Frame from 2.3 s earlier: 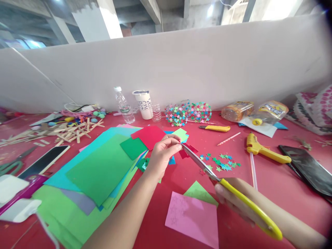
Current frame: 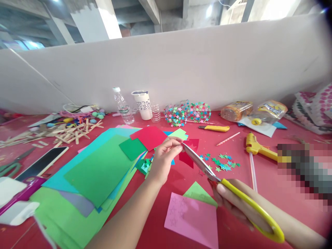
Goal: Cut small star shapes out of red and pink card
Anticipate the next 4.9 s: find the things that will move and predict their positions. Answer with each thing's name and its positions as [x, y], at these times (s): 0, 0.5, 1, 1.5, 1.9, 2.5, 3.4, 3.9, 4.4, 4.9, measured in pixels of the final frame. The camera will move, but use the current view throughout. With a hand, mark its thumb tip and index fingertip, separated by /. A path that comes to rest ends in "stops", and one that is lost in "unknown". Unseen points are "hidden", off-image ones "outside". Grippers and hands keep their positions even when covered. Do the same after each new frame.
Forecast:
yellow-handled scissors: [224, 183] [222, 185] [222, 185] [225, 178] [232, 164] [232, 164] [232, 163] [232, 164] [227, 168] [222, 181]
red card with star cutouts: [189, 152] [191, 152] [192, 155] [193, 162] [198, 169] [203, 172] [211, 176] [212, 177] [189, 151] [168, 140]
left hand: [181, 147]/[182, 152] [184, 147]/[185, 151] [183, 147]/[185, 151] [184, 148]/[185, 152] [194, 154]/[194, 158] [196, 159]/[198, 165] [209, 166]/[207, 172] [212, 180]/[208, 186] [201, 161]/[202, 177] [187, 148]/[187, 158]
right hand: [213, 184]/[224, 207] [210, 184]/[218, 206] [209, 183]/[222, 207] [210, 177]/[224, 196] [215, 172]/[228, 185] unknown

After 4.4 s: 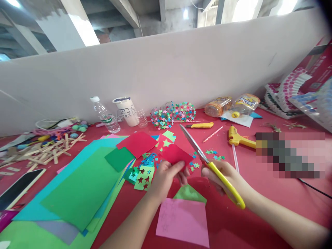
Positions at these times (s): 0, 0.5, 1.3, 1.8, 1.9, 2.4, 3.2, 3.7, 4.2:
yellow-handled scissors: [210, 165] [206, 178] [208, 180] [208, 180] [208, 180] [208, 180] [209, 180] [209, 178] [212, 178]
red card with star cutouts: [174, 154] [151, 147] [152, 148] [152, 149] [153, 148] [154, 149] [153, 149] [155, 150] [164, 152]
left hand: [186, 162]/[189, 177] [171, 152]/[172, 161] [170, 152]/[174, 165] [171, 151]/[176, 166] [172, 152]/[178, 166] [172, 152]/[179, 168] [172, 152]/[179, 169] [165, 150]/[168, 157] [168, 154]/[179, 167]
right hand: [197, 171]/[212, 181] [195, 187]/[213, 191] [198, 189]/[213, 195] [199, 190]/[211, 198] [198, 188]/[211, 197] [195, 181]/[210, 196] [194, 180]/[211, 195] [196, 181]/[214, 196] [201, 179]/[211, 200]

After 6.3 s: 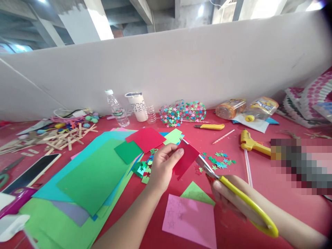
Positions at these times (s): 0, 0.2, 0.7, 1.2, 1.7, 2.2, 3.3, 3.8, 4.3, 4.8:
yellow-handled scissors: [223, 180] [223, 180] [231, 168] [220, 177] [221, 179] [221, 181] stops
red card with star cutouts: [186, 158] [186, 158] [197, 140] [182, 149] [174, 145] [170, 147] [166, 134] [167, 132] [170, 133] [171, 133]
left hand: [183, 150]/[178, 158] [183, 149]/[178, 157] [192, 158]/[192, 159] [185, 155]/[186, 159] [183, 149]/[178, 154] [180, 147]/[175, 153] [176, 144]/[171, 153] [174, 144]/[170, 152] [175, 145]/[171, 152] [176, 147]/[171, 155]
right hand: [212, 181]/[223, 203] [213, 179]/[225, 202] [217, 166]/[224, 192] [201, 179]/[222, 191] [203, 177]/[220, 197] [210, 179]/[221, 202] [204, 182]/[220, 201] stops

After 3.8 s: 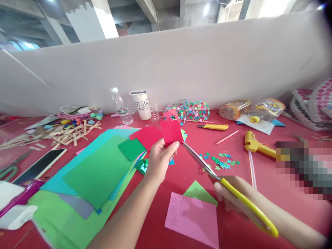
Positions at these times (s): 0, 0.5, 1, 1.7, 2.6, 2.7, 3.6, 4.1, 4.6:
red card with star cutouts: [172, 131] [174, 131] [175, 131] [174, 132] [171, 134] [170, 134] [171, 135] [170, 137] [171, 142]
left hand: [178, 143]/[173, 150] [179, 143]/[175, 151] [180, 145]/[174, 153] [181, 145]/[174, 154] [181, 146]/[179, 157] [182, 146]/[179, 158] [182, 149]/[179, 156] [185, 148]/[183, 160] [187, 147]/[189, 164]
right hand: [207, 181]/[224, 200] [207, 183]/[224, 202] [207, 182]/[223, 201] [207, 181]/[226, 201] [215, 182]/[225, 204] [215, 183]/[222, 204] [213, 181]/[227, 201] [214, 182]/[220, 204] [213, 186]/[224, 210]

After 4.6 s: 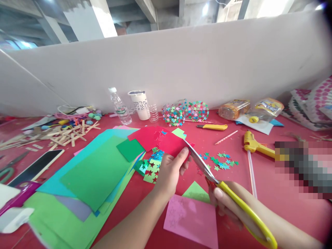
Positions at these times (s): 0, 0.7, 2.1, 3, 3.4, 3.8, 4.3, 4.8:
red card with star cutouts: [170, 142] [170, 143] [181, 128] [186, 133] stops
left hand: [186, 148]/[188, 165] [187, 148]/[189, 166] [184, 145]/[183, 149] [178, 145]/[179, 151] stops
right hand: [212, 187]/[224, 211] [213, 182]/[225, 208] [204, 180]/[222, 199] [210, 190]/[224, 204] [213, 191]/[225, 205] [214, 188]/[225, 206] [213, 183]/[225, 204] [211, 183]/[224, 203]

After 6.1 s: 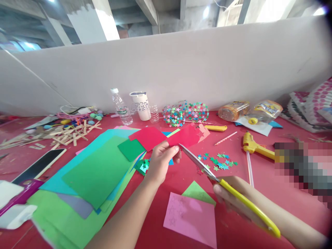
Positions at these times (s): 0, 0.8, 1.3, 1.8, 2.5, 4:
red card with star cutouts: [187, 136] [180, 134] [179, 135] [182, 135] [190, 137] [191, 145]
left hand: [178, 147]/[176, 156] [184, 148]/[185, 153] [184, 148]/[186, 156] [186, 150]/[186, 160] [177, 145]/[175, 155] [179, 147]/[179, 154]
right hand: [209, 181]/[224, 201] [209, 184]/[217, 208] [211, 182]/[221, 207] [210, 180]/[224, 202] stops

